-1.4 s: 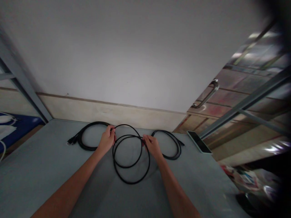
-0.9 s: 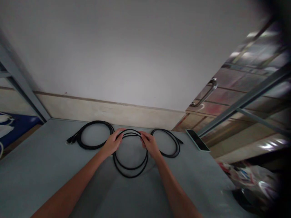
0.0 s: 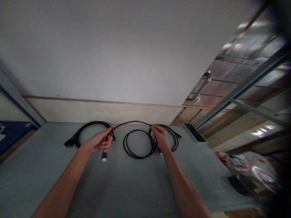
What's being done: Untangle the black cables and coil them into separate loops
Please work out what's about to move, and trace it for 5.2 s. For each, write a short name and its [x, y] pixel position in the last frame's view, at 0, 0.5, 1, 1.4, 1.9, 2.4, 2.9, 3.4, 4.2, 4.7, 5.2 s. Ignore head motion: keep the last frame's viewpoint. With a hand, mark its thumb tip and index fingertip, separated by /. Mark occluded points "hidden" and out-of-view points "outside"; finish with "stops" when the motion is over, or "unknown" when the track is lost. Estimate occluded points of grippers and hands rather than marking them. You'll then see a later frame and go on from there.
black HDMI cable: [135, 140] [129, 158] [128, 146] [128, 145] [130, 150] [130, 150] [129, 142] [130, 147] [131, 164] [130, 157] [130, 154]
left hand: [112, 129]/[116, 137] [126, 138]/[129, 134] [108, 127]/[109, 127] [111, 127]/[112, 129] [122, 134]/[119, 124] [118, 128]/[120, 130] [101, 120]/[102, 124] [110, 126]/[113, 126] [126, 137]/[129, 136] [113, 127]/[115, 128] unknown
right hand: [152, 128]/[149, 126] [135, 139]/[131, 137] [145, 134]/[142, 131] [149, 129]/[146, 126] [142, 131]/[138, 129] [141, 132]/[138, 129] [150, 130]/[146, 126] [152, 128]/[151, 126] [138, 136]/[135, 134] [145, 131]/[147, 135] [149, 130]/[152, 134]

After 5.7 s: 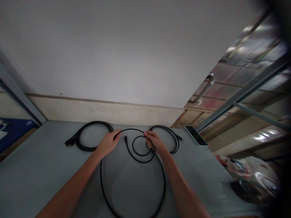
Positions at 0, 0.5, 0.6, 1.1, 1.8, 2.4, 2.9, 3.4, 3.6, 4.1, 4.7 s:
black HDMI cable: [135, 160] [136, 164] [137, 163] [137, 150] [135, 147] [132, 158] [130, 153] [129, 157] stops
left hand: [121, 134]/[123, 132] [121, 134]/[123, 137] [119, 132]/[120, 135] [108, 125]/[111, 128] [118, 131]/[118, 127] [123, 137]/[124, 133] [114, 128]/[116, 128] [106, 124]/[107, 123] [98, 120]/[99, 120] [105, 123]/[104, 117] [115, 129]/[105, 114]
right hand: [144, 134]/[146, 137] [141, 135]/[142, 139] [144, 134]/[145, 138] [152, 131]/[150, 129] [148, 132]/[144, 131] [135, 141]/[133, 143] [148, 133]/[141, 130] [149, 133]/[145, 130] [150, 133]/[146, 130] [152, 134]/[148, 131] [145, 144]/[140, 144]

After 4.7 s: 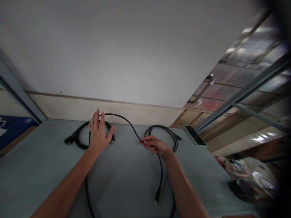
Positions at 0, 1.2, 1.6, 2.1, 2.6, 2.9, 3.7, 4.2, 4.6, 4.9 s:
black HDMI cable: [130, 156] [120, 158] [121, 158] [120, 158] [126, 159] [118, 156] [120, 158] [121, 159] [122, 160] [127, 161]
left hand: [114, 127]/[105, 113] [77, 116]/[79, 112] [84, 118]/[84, 112] [96, 121]/[96, 118] [113, 123]/[116, 124] [110, 125]/[108, 126] [110, 126]/[111, 126] [113, 127]/[114, 129] [120, 131]/[122, 132] [129, 137]/[133, 140]
right hand: [144, 143]/[140, 143] [157, 138]/[153, 134] [152, 138]/[150, 136] [158, 137]/[155, 135] [159, 142]/[154, 141] [161, 131]/[159, 129] [159, 125]/[157, 126] [159, 125]/[159, 127] [149, 129]/[151, 135] [144, 133]/[146, 140]

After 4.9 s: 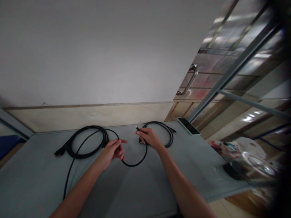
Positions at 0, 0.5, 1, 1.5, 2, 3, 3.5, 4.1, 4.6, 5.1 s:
black HDMI cable: [123, 163] [124, 164] [130, 164] [130, 163] [129, 159] [128, 155] [119, 147] [120, 151] [120, 152] [119, 145]
left hand: [122, 139]/[128, 141] [127, 141]/[126, 149] [119, 141]/[119, 143] [122, 140]/[120, 149] [114, 134]/[117, 136] [109, 130]/[112, 134] [110, 133]/[110, 129] [115, 135]/[117, 132] [106, 129]/[106, 140] [100, 128]/[105, 136]
right hand: [137, 132]/[141, 138] [130, 136]/[125, 134] [128, 142]/[126, 141] [126, 147]/[127, 150] [128, 139]/[124, 139] [137, 127]/[138, 130] [126, 134]/[126, 126] [125, 134]/[124, 140] [123, 136]/[129, 142] [130, 129]/[130, 130]

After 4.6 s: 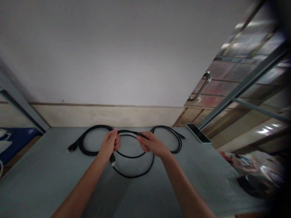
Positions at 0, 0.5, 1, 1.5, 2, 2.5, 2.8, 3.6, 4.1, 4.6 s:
black HDMI cable: [132, 153] [131, 146] [134, 148] [135, 151] [138, 148] [144, 149] [141, 149] [141, 158] [138, 153] [134, 149]
left hand: [119, 129]/[118, 140] [114, 128]/[117, 136] [118, 129]/[124, 132] [120, 130]/[127, 132] [124, 133]/[128, 133] [118, 130]/[114, 141] [106, 128]/[107, 135] [138, 150]/[142, 145] [132, 141]/[135, 143] [120, 123]/[125, 126]
right hand: [135, 137]/[141, 144] [143, 131]/[142, 132] [143, 127]/[140, 132] [144, 127]/[141, 129] [153, 126]/[150, 128] [184, 118]/[182, 127] [202, 116]/[199, 122] [163, 122]/[154, 129] [173, 125]/[169, 130] [146, 127]/[145, 132]

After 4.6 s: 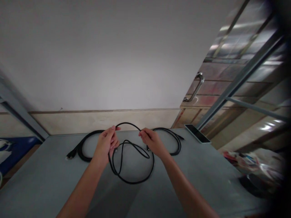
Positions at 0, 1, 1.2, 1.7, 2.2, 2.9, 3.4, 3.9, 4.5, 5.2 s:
black HDMI cable: [131, 153] [133, 143] [133, 145] [130, 147] [131, 148] [125, 144] [124, 143] [122, 146] [130, 162] [132, 155]
left hand: [116, 127]/[121, 130] [125, 142]/[125, 140] [125, 140]/[122, 135] [113, 134]/[120, 135] [119, 143]/[123, 140] [112, 135]/[113, 135] [108, 135]/[111, 135] [95, 132]/[97, 132] [122, 148]/[124, 155] [121, 137]/[123, 145]
right hand: [142, 131]/[141, 135] [133, 145]/[134, 144] [137, 141]/[133, 144] [137, 145]/[136, 145] [127, 151]/[126, 149] [132, 145]/[135, 131] [139, 141]/[136, 138] [142, 138]/[139, 147] [132, 150]/[128, 138] [143, 138]/[141, 138]

